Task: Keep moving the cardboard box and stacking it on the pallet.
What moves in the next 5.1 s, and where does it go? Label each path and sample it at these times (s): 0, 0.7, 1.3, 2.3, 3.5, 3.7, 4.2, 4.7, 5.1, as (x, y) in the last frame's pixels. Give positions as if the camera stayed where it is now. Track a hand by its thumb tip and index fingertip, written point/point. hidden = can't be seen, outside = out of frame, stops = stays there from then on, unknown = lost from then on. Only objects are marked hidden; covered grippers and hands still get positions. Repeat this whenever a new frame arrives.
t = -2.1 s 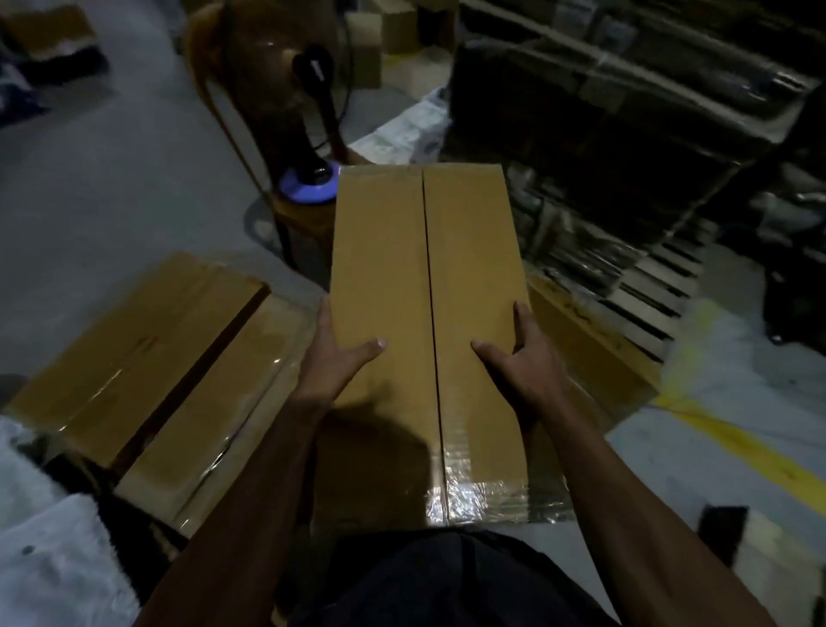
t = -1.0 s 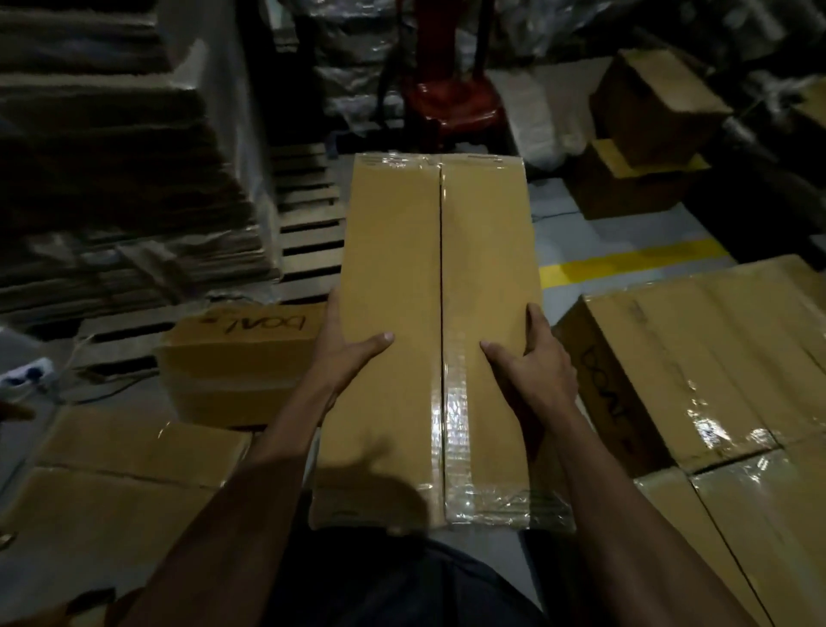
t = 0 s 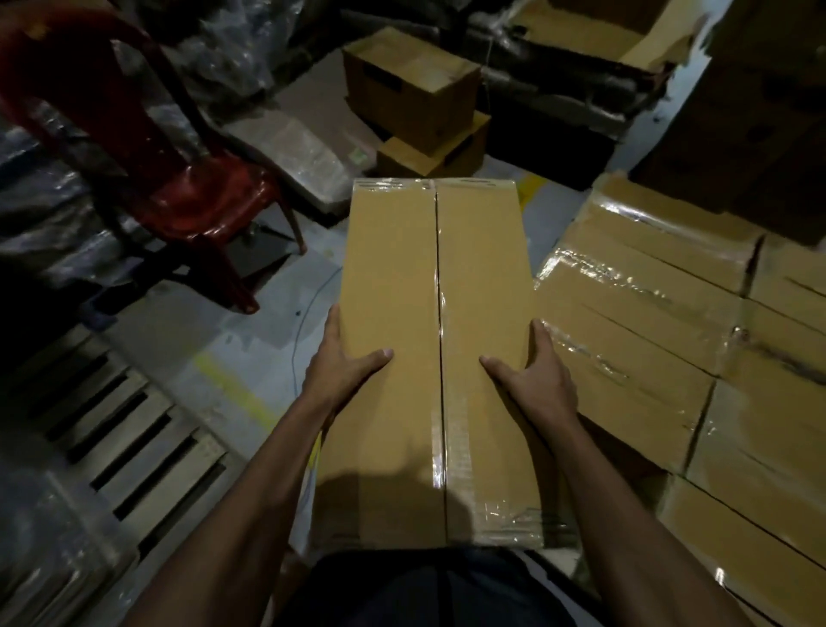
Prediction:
long taped cardboard box: (439, 359) (544, 241) (565, 316) (509, 401) (523, 430) (524, 426) (509, 410) (511, 414) (515, 418)
left hand: (395, 347)/(340, 300) (518, 219)/(505, 179) (567, 272)/(601, 248) (513, 385)/(553, 376) (527, 404)/(561, 396) (505, 390)/(539, 390) (453, 348)/(495, 360) (474, 348)/(495, 361) (468, 338)/(489, 352)
right hand: (484, 351)/(540, 316) (574, 265)/(650, 282) (570, 349)/(621, 416) (487, 429)/(486, 488) (502, 441)/(499, 497) (469, 431)/(477, 471) (417, 395)/(436, 434) (425, 404)/(445, 440) (428, 410)/(450, 443)

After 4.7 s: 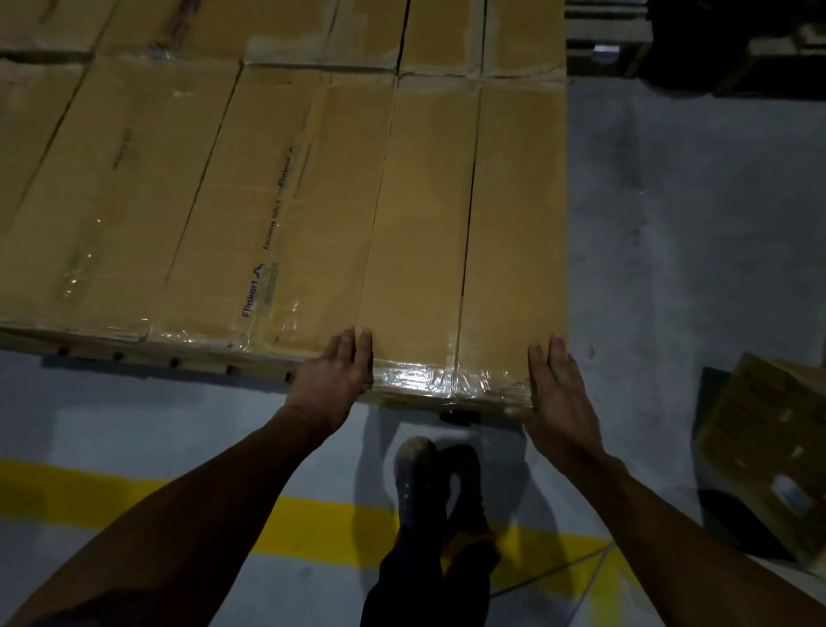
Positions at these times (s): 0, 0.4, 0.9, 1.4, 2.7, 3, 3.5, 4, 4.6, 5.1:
long taped cardboard box: (467, 239) (467, 231) (467, 232) (495, 220) (466, 257) (464, 274) (463, 282) (464, 259) (466, 211) (466, 211)
left hand: (352, 374)/(361, 325) (332, 397)/(342, 348) (348, 382)/(359, 325) (454, 544)/(422, 496) (367, 366)/(366, 322) (363, 369)/(366, 319) (349, 368)/(365, 315) (354, 382)/(362, 324) (466, 578)/(423, 559) (760, 507)/(634, 331)
right hand: (502, 405)/(539, 339) (507, 394)/(539, 329) (510, 398)/(537, 331) (653, 590)/(678, 541) (510, 402)/(534, 334) (516, 396)/(536, 328) (511, 387)/(536, 320) (515, 392)/(534, 330) outside/(744, 605) outside

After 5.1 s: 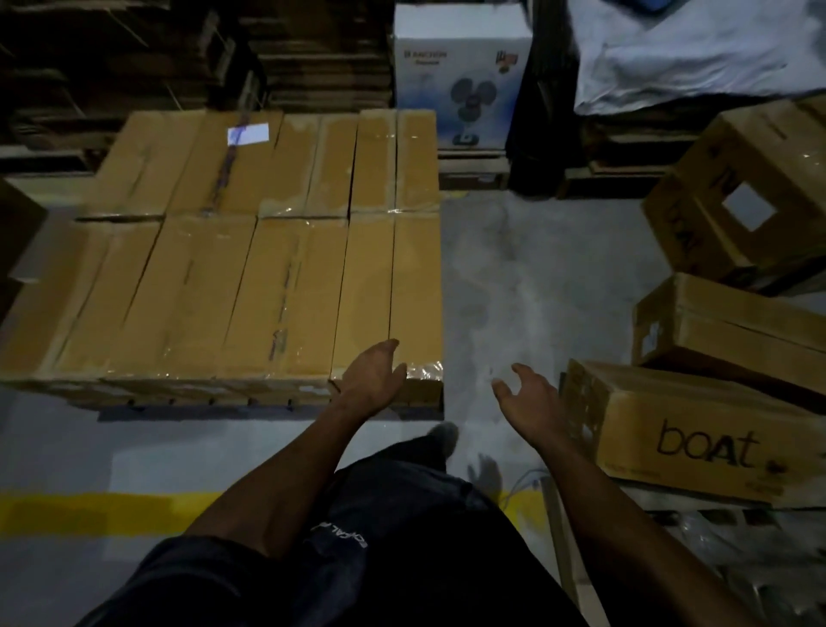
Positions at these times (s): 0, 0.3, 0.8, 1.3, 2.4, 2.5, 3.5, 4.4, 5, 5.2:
taped cardboard box with dark seam: (395, 162) (395, 162) (395, 162) (395, 162) (395, 162) (395, 162) (394, 162) (394, 159) (398, 132) (398, 132)
left hand: (404, 362)/(393, 336) (437, 307)/(426, 290) (462, 196)/(448, 189) (464, 130)/(443, 129) (394, 169)/(395, 185) (397, 182)/(389, 199) (389, 203)/(382, 218) (389, 204)/(381, 219) (410, 154)/(406, 169) (426, 122)/(425, 144)
right hand: (495, 379)/(515, 364) (511, 321)/(529, 313) (523, 195)/(532, 191) (504, 105)/(502, 103) (398, 111)/(390, 99) (389, 118)/(380, 101) (361, 129)/(354, 112) (361, 130)/(356, 112) (416, 122)/(413, 128) (426, 111)/(412, 121)

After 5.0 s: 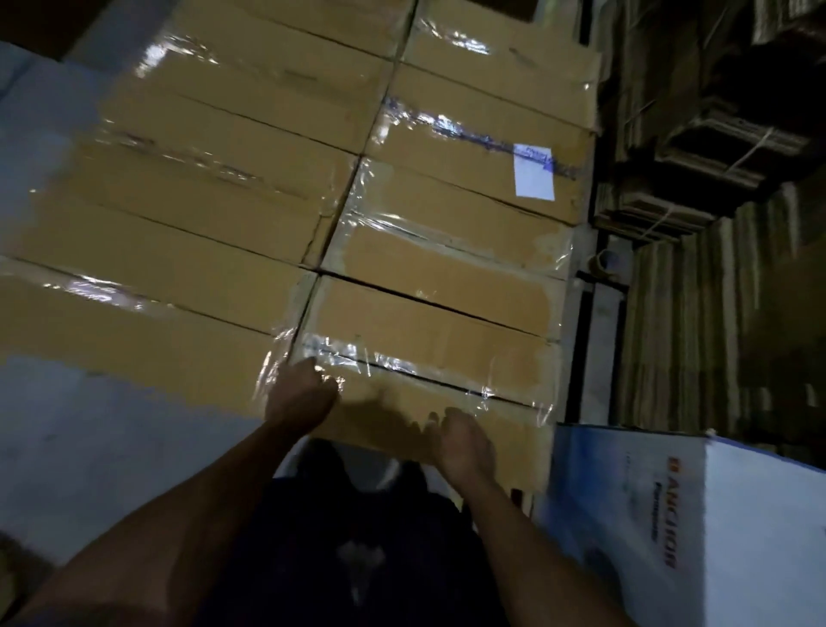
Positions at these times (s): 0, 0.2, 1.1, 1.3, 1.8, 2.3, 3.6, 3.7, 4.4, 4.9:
left hand: (328, 377)/(316, 365) (299, 405)/(283, 398) outside outside unknown
right hand: (430, 419)/(440, 415) (369, 425)/(392, 397) outside outside outside unknown

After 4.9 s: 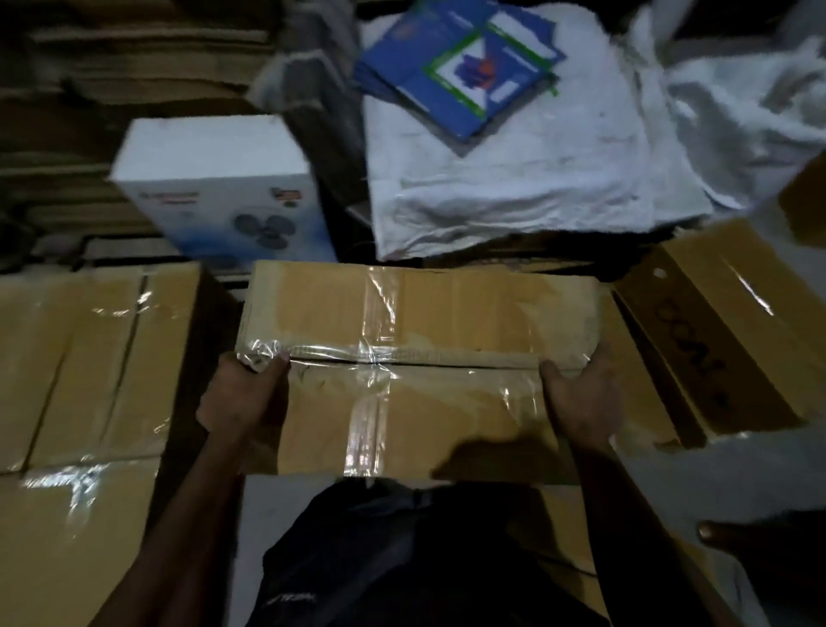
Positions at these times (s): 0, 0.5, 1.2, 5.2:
cardboard box with worn tape patches and white label: (419, 366) (181, 396) (68, 373) (46, 323)
left hand: (285, 348)/(244, 365) outside outside outside
right hand: (539, 356)/(594, 346) (269, 319)/(302, 282) (92, 268)/(104, 238) (65, 414)/(87, 400)

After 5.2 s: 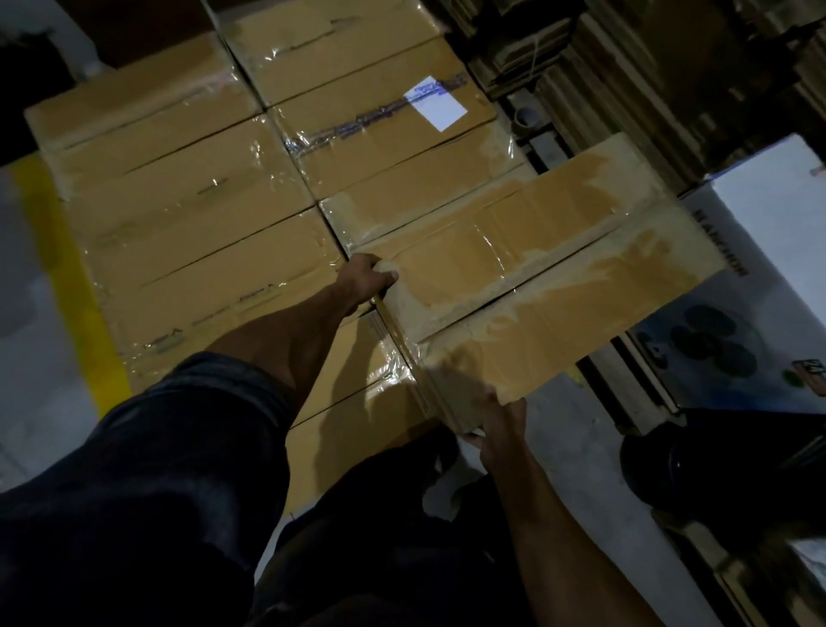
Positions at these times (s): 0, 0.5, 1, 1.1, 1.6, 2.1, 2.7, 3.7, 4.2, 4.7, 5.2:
cardboard box with worn tape patches and white label: (536, 278) (537, 272) (541, 272) (539, 270) (522, 279) (522, 279) (522, 279) (520, 275) (497, 280) stops
left hand: (397, 273)/(386, 275) (395, 273)/(382, 273) (396, 273)/(381, 268) (395, 273)/(379, 269) (413, 356)/(401, 327) (478, 464)/(468, 424) outside/(601, 586) (610, 342)/(581, 300) (608, 328)/(564, 301) (606, 336)/(565, 305) (608, 339)/(567, 307)
right hand: (479, 391)/(490, 383) (492, 385)/(507, 386) (488, 387)/(502, 391) (488, 384)/(502, 389) (543, 423)/(561, 414) (608, 569)/(627, 546) outside (744, 269)/(736, 271) (678, 233)/(671, 241) (681, 240)/(672, 251) (685, 247)/(675, 257)

